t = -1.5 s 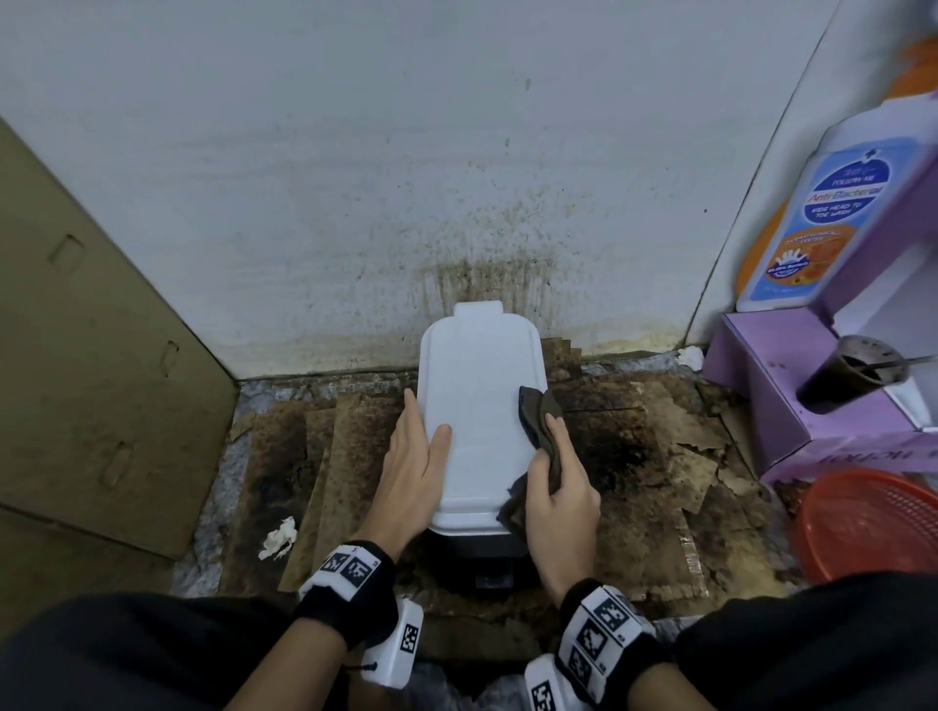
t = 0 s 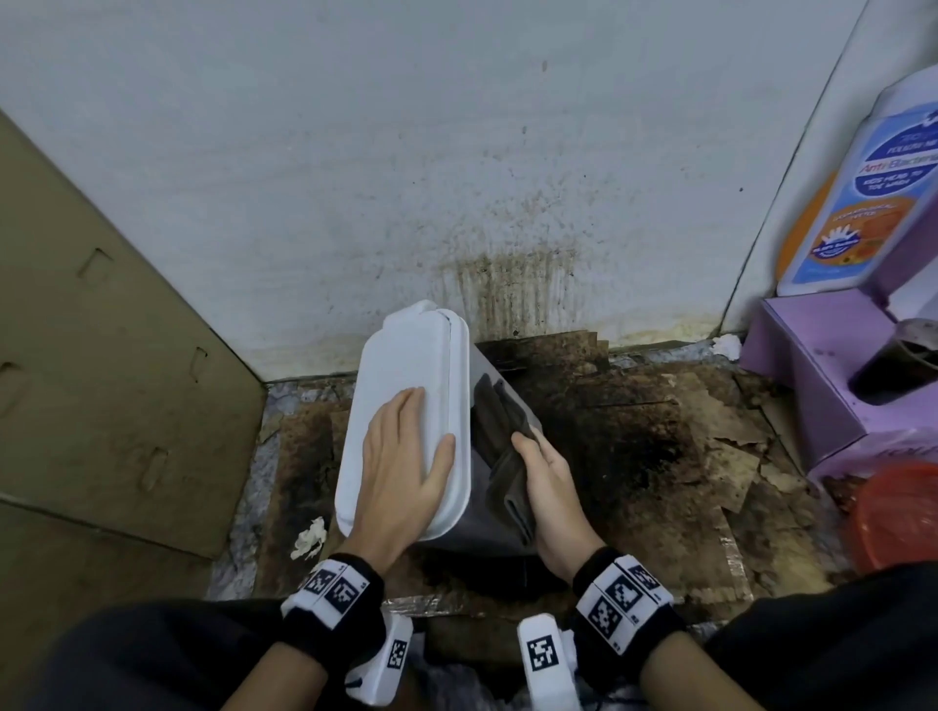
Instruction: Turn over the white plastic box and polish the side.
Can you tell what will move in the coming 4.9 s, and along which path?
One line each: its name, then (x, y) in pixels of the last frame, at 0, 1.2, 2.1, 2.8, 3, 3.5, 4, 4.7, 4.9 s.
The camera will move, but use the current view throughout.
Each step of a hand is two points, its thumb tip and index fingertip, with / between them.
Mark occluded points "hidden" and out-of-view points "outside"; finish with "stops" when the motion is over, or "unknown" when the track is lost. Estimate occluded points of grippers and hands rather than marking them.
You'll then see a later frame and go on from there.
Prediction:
dark folded sandpaper: (501, 447) (451, 441) (459, 435) (465, 425) (444, 423) (505, 455) (434, 432) (485, 455) (454, 445)
left hand: (446, 436)/(419, 392) (416, 427)/(420, 391) (428, 420)/(431, 388) (404, 417)/(404, 395) (396, 420)/(384, 401) (407, 433)/(369, 389) (399, 432)/(363, 392) stops
right hand: (514, 434)/(497, 419) (439, 486)/(448, 429) (448, 468)/(468, 418) (470, 439)/(470, 411) (442, 451)/(453, 410) (499, 473)/(513, 446) (435, 469)/(439, 425) (475, 480)/(491, 449) (439, 473)/(455, 436)

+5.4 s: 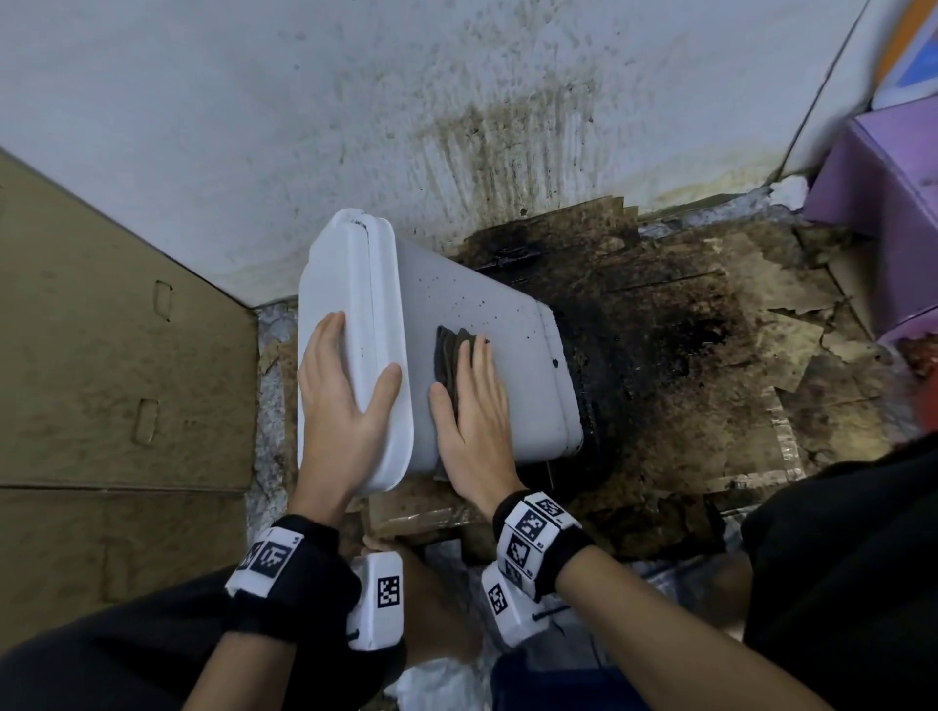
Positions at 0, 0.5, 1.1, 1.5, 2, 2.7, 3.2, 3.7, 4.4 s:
dark folded sandpaper: (451, 362) (463, 369) (546, 383) (424, 366) (531, 376) (427, 367) (432, 368) (427, 362) (493, 374)
left hand: (388, 366)/(338, 316) (383, 370)/(331, 321) (370, 372)/(327, 326) (378, 371)/(332, 324) (376, 371)/(330, 323) (375, 370)/(329, 322) (385, 365)/(336, 319) (379, 368)/(331, 322) (362, 372)/(318, 328)
right hand: (439, 386)/(470, 339) (470, 404)/(471, 353) (543, 400)/(558, 374) (412, 403)/(415, 353) (538, 394)/(550, 366) (426, 402)/(428, 353) (426, 393)/(456, 344) (433, 396)/(425, 347) (481, 389)/(484, 354)

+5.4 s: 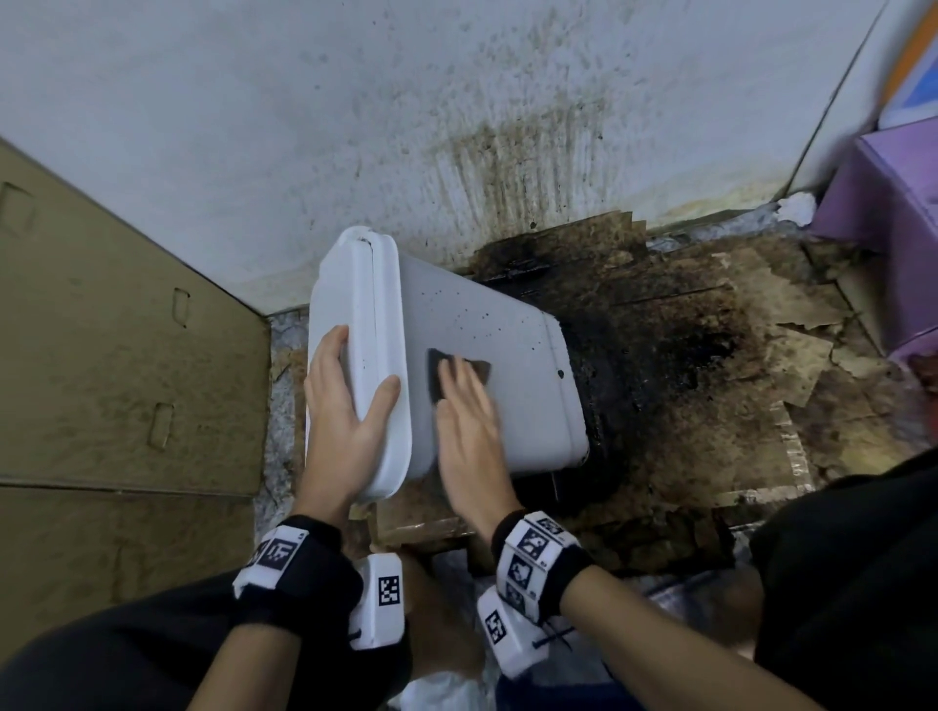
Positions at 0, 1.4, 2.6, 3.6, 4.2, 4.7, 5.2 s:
dark folded sandpaper: (454, 377) (420, 310) (440, 308) (439, 307) (531, 329) (422, 301) (523, 328)
right hand: (444, 400)/(445, 358) (403, 335)/(404, 289) (429, 332)/(431, 288) (422, 327)/(432, 289) (522, 337)/(532, 313) (414, 326)/(415, 286) (515, 337)/(521, 312)

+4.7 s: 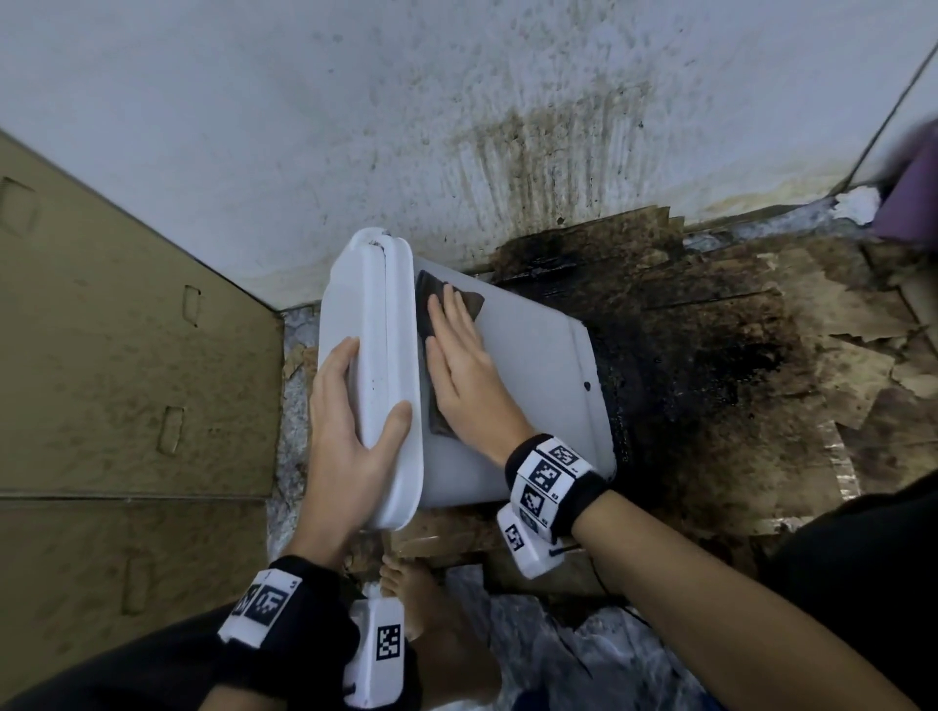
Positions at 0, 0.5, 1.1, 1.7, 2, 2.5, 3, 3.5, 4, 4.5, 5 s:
white plastic box with lid: (453, 384) (449, 383) (451, 384) (446, 381) (450, 382) (449, 388) (452, 387) (454, 385) (461, 392) (482, 392) (470, 393)
dark folded sandpaper: (443, 314) (549, 338) (447, 315) (560, 340) (443, 333) (571, 400) (469, 403) (563, 408) (514, 400) (499, 372) (492, 290)
left hand: (401, 399)/(356, 342) (398, 401)/(352, 343) (396, 399)/(350, 344) (396, 400)/(351, 346) (399, 398)/(355, 343) (396, 403)/(353, 345) (406, 400)/(361, 341) (422, 396)/(375, 337) (436, 379)/(403, 324) (448, 378)/(451, 315) (461, 377)/(453, 317)
right hand: (434, 342)/(435, 296) (541, 349)/(548, 320) (455, 352)/(459, 302) (554, 349)/(560, 324) (438, 369)/(440, 320) (567, 428)/(573, 393) (478, 448)/(473, 395) (543, 422)/(553, 389) (527, 410)/(519, 373) (509, 392)/(496, 346) (483, 328)/(492, 267)

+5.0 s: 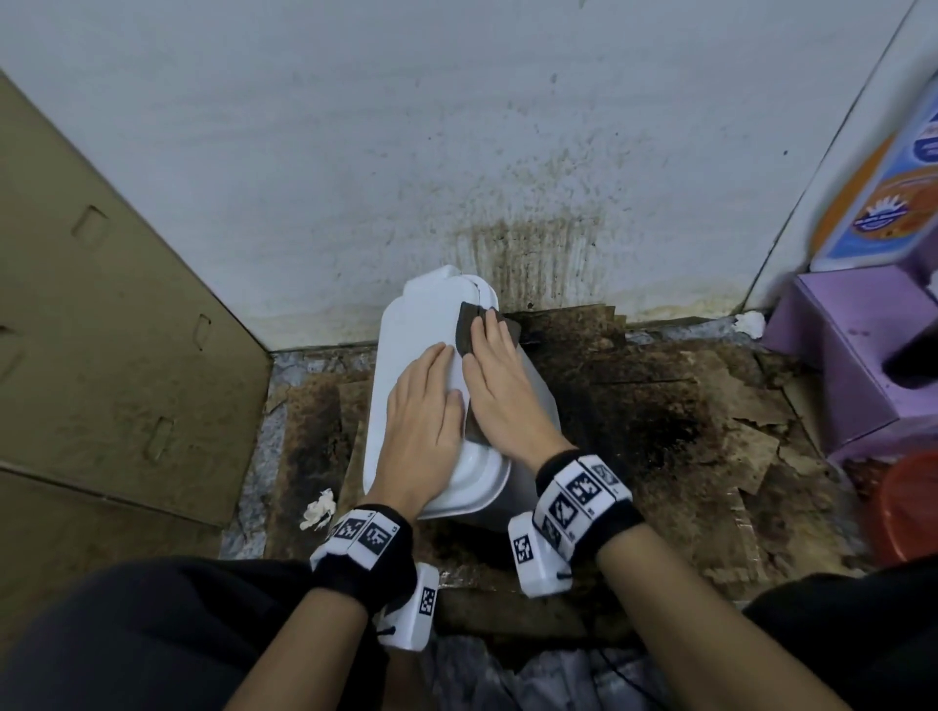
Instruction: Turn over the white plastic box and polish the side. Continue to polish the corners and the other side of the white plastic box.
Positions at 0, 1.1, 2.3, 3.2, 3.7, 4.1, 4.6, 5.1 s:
white plastic box with lid: (456, 406) (463, 404) (530, 414) (529, 421) (532, 419) (530, 417) (534, 420) (546, 422)
dark folded sandpaper: (479, 334) (509, 384) (596, 360) (541, 397) (578, 364) (602, 392) (603, 410) (621, 366)
left hand: (452, 390)/(449, 350) (467, 391)/(466, 348) (469, 396)/(442, 362) (492, 405)/(464, 364) (494, 402)/(464, 361) (496, 402)/(454, 370) (495, 399)/(454, 354) (502, 400)/(466, 374)
right hand: (471, 359)/(481, 319) (506, 418)/(504, 374) (600, 375)/(597, 342) (539, 451)/(531, 400) (580, 382)/(588, 339) (608, 381)/(611, 355) (610, 406)/(625, 377) (623, 357)/(643, 332)

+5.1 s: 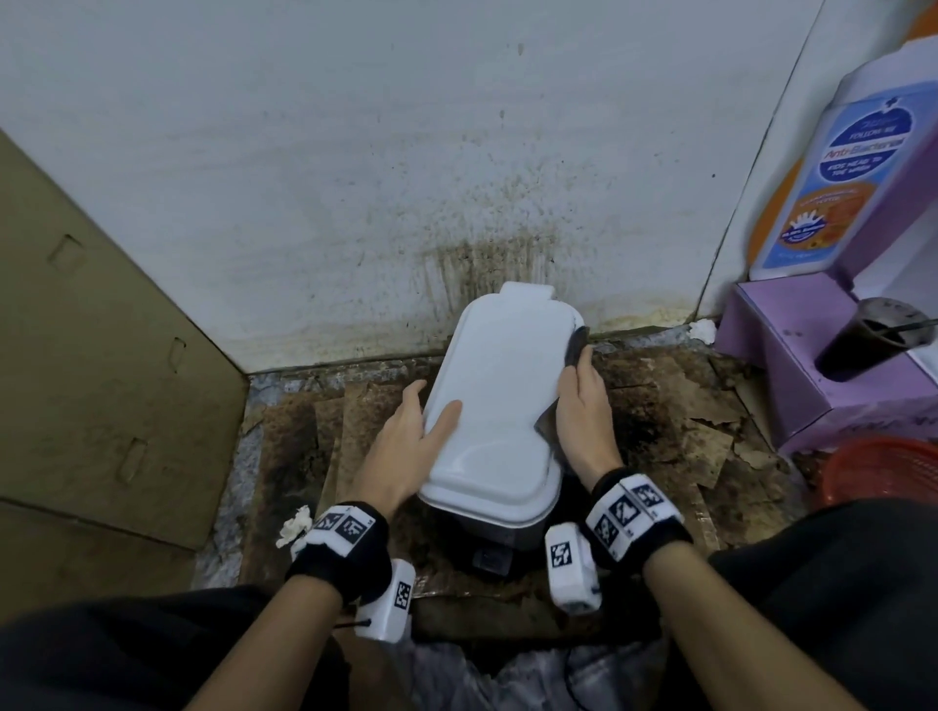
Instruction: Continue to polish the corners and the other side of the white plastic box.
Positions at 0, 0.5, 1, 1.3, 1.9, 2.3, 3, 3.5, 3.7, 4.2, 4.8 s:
white plastic box with lid: (503, 421) (502, 421) (499, 427) (499, 423) (500, 425) (504, 432) (433, 434) (401, 437) (395, 436) (390, 432) (390, 426)
dark folded sandpaper: (569, 367) (574, 354) (580, 415) (582, 403) (613, 393) (620, 436) (553, 404) (511, 396) (451, 391) (424, 378) (437, 379)
left hand: (459, 400)/(429, 381) (446, 427)/(442, 435) (412, 386)/(427, 391) (393, 382)/(401, 410) (400, 409)/(407, 419) (396, 377)/(407, 396) (515, 354)/(481, 331) (433, 356)/(396, 320) (414, 356)/(381, 319) (383, 353)/(359, 323) (375, 357)/(351, 324)
right hand: (568, 358)/(588, 336) (578, 310)/(569, 297) (620, 386)/(631, 368) (629, 370)/(635, 355) (629, 357)/(616, 343) (651, 408)/(651, 391) (562, 378)/(556, 359) (524, 377)/(519, 356) (465, 375)/(462, 344) (434, 395)/(433, 356) (445, 388)/(444, 358)

